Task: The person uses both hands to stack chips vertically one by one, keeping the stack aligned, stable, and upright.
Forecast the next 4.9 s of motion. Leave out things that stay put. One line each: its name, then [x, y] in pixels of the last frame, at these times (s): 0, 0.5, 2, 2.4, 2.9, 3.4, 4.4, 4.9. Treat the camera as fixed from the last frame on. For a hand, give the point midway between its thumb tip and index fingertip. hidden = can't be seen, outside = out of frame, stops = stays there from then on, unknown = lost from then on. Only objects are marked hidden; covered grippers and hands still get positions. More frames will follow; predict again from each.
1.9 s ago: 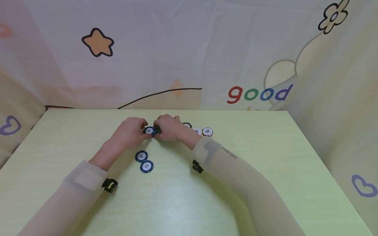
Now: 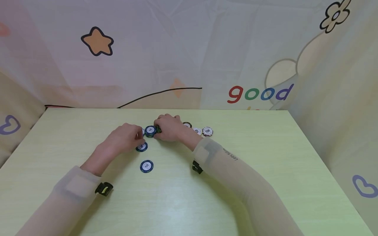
blue poker chip: [142, 147] [142, 146] [150, 130] stops
blue poker chip: [146, 166] [146, 166] [146, 166] [146, 166] [146, 166] [146, 166] [146, 155] [146, 153]
left hand: [146, 141] [146, 148] [153, 130] [153, 132] [153, 131] [153, 143] [152, 151] [152, 153]

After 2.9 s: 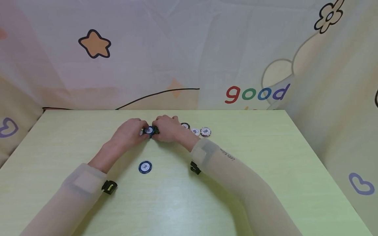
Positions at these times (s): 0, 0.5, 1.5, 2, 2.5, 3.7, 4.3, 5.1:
blue poker chip: [145, 167] [145, 167] [145, 156] [145, 154] [146, 146] [146, 132] stops
left hand: [152, 132] [151, 144] [150, 152] [151, 154] [150, 146] [150, 132] stops

